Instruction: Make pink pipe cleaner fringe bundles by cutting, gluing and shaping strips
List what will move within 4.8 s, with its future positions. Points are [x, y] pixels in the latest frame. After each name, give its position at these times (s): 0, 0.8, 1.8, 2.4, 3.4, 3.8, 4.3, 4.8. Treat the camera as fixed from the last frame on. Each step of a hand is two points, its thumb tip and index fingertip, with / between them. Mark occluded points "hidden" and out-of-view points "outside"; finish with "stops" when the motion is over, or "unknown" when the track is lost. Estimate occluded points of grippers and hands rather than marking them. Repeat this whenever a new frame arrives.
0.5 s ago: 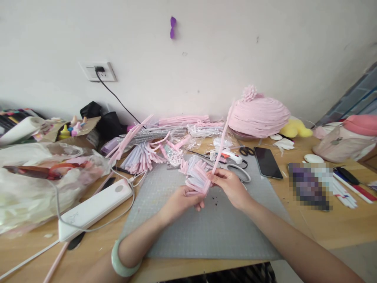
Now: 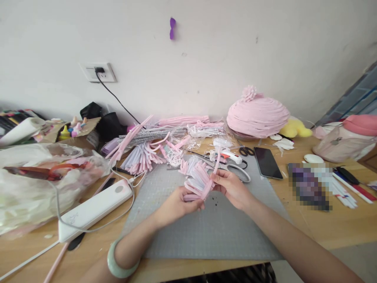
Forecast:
pink and white pipe cleaner fringe bundle: [199, 183] [199, 183] [190, 179] [188, 178] [192, 179] [192, 177] [196, 200] [199, 191]
left hand: [205, 203]/[203, 209] [205, 202]/[205, 211] [201, 188]/[203, 182] [195, 180]/[199, 179] [197, 187]/[200, 190] [200, 189]/[198, 194] [192, 194]/[203, 191] [193, 180]/[192, 180]
right hand: [209, 175]/[210, 179] [212, 173]/[213, 179] [202, 192]/[195, 192] [200, 196]/[195, 196] [207, 180]/[206, 184] [206, 182]/[206, 188] [203, 188]/[200, 184] [208, 179]/[205, 178]

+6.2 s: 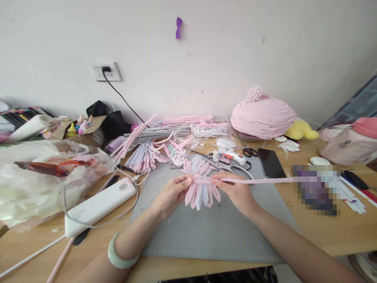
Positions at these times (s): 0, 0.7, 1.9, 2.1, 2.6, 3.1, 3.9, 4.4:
pink and white pipe cleaner fringe bundle: [202, 192] [202, 195] [186, 180] [177, 172] [169, 170] [180, 177] [188, 184] [200, 212]
large gray-handled scissors: [234, 172] [234, 172] [228, 173] [226, 172] [215, 185] [213, 188] [214, 179] [215, 176]
left hand: [195, 179]/[197, 182] [195, 178]/[196, 185] [184, 168]/[183, 180] [170, 163]/[170, 173] [159, 159]/[159, 170] [173, 165]/[174, 176] [181, 171]/[184, 181] [202, 192]/[205, 200]
right hand: [213, 180]/[210, 179] [212, 183]/[209, 182] [233, 179]/[234, 178] [228, 177]/[232, 180] [212, 196]/[211, 194] [210, 198]/[209, 197] [217, 184]/[222, 184] [214, 199]/[211, 197]

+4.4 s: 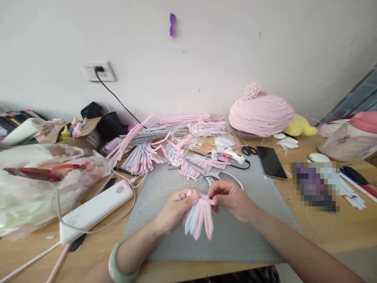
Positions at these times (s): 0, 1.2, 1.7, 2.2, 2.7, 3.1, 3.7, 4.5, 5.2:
pink and white pipe cleaner fringe bundle: [199, 215] [202, 205] [202, 206] [201, 206] [203, 204] [204, 197] [203, 200] [186, 179] [171, 190]
left hand: [200, 194]/[204, 201] [200, 191]/[203, 197] [201, 194]/[202, 199] [206, 199]/[203, 199] [205, 194]/[204, 198] [198, 187]/[196, 195] [201, 191]/[200, 196] [180, 184]/[189, 182] [175, 178]/[178, 179]
right hand: [212, 201]/[209, 199] [210, 196]/[208, 196] [209, 199]/[207, 202] [209, 202]/[206, 203] [210, 198]/[211, 201] [213, 191]/[216, 194] [210, 195]/[211, 198] [211, 186]/[206, 182] [207, 177]/[205, 173]

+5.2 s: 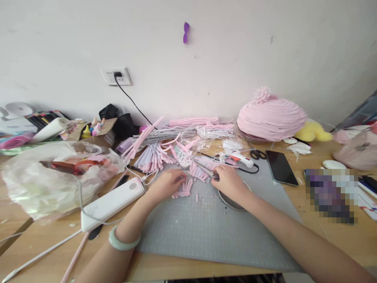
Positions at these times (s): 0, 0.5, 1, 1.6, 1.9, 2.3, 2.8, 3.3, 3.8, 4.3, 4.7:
pink and white pipe cleaner fringe bundle: [201, 169] [201, 169] [202, 171] [195, 157] [201, 163] [197, 159] [205, 164] [205, 164] [206, 165] [212, 164] [212, 164]
large gray-handled scissors: [219, 183] [239, 207] [243, 210] stops
left hand: [183, 179]/[186, 180] [191, 173]/[192, 167] [192, 172]/[189, 175] [191, 166]/[189, 166] [198, 172]/[196, 171] [191, 167]/[187, 169] [197, 170]/[200, 172] [203, 174]/[203, 172] [202, 173]/[201, 174] [201, 175]/[202, 175] [204, 177]/[203, 175]
right hand: [215, 179]/[213, 175] [237, 207]/[232, 207] [211, 161]/[208, 163] [213, 164]/[206, 161] [205, 177]/[199, 177] [206, 177]/[201, 178] [207, 175]/[207, 180] [209, 172]/[213, 178] [207, 175]/[204, 180] [205, 175]/[207, 176] [206, 175]/[210, 178]

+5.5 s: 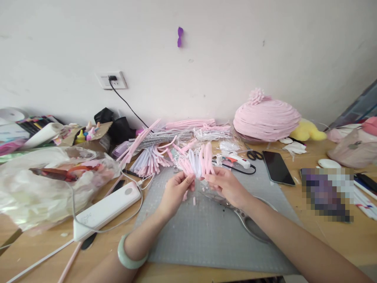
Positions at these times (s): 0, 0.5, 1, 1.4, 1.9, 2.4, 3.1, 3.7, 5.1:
pink and white pipe cleaner fringe bundle: [197, 164] [187, 166] [188, 167] [190, 168] [191, 161] [199, 169] [206, 170] [197, 166] [200, 166]
left hand: [196, 174]/[194, 185] [197, 175]/[197, 189] [198, 177]/[197, 193] [199, 178]/[202, 192] [194, 172]/[201, 185] [195, 173]/[203, 189] [200, 179]/[200, 190] [197, 175]/[196, 186] [197, 176]/[195, 188]
right hand: [204, 176]/[202, 181] [202, 177]/[199, 186] [201, 181]/[199, 186] [201, 180]/[205, 186] [210, 167]/[204, 173] [202, 179]/[206, 188] [200, 182]/[206, 188] [207, 180]/[209, 184] [211, 178]/[215, 186]

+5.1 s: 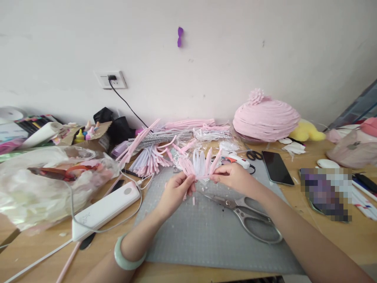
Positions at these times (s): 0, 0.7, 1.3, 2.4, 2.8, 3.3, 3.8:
pink and white pipe cleaner fringe bundle: [199, 165] [200, 164] [199, 164] [199, 169] [204, 167] [200, 168] [193, 178]
left hand: [196, 175]/[194, 187] [195, 175]/[193, 183] [194, 173]/[193, 185] [205, 183]/[200, 202] [198, 178]/[197, 181] [197, 176]/[197, 182] [201, 184]/[200, 190]
right hand: [210, 177]/[215, 185] [208, 177]/[214, 187] [208, 179]/[212, 188] [197, 185]/[201, 186] [200, 180]/[207, 185] [203, 181]/[211, 188] [209, 186]/[209, 185]

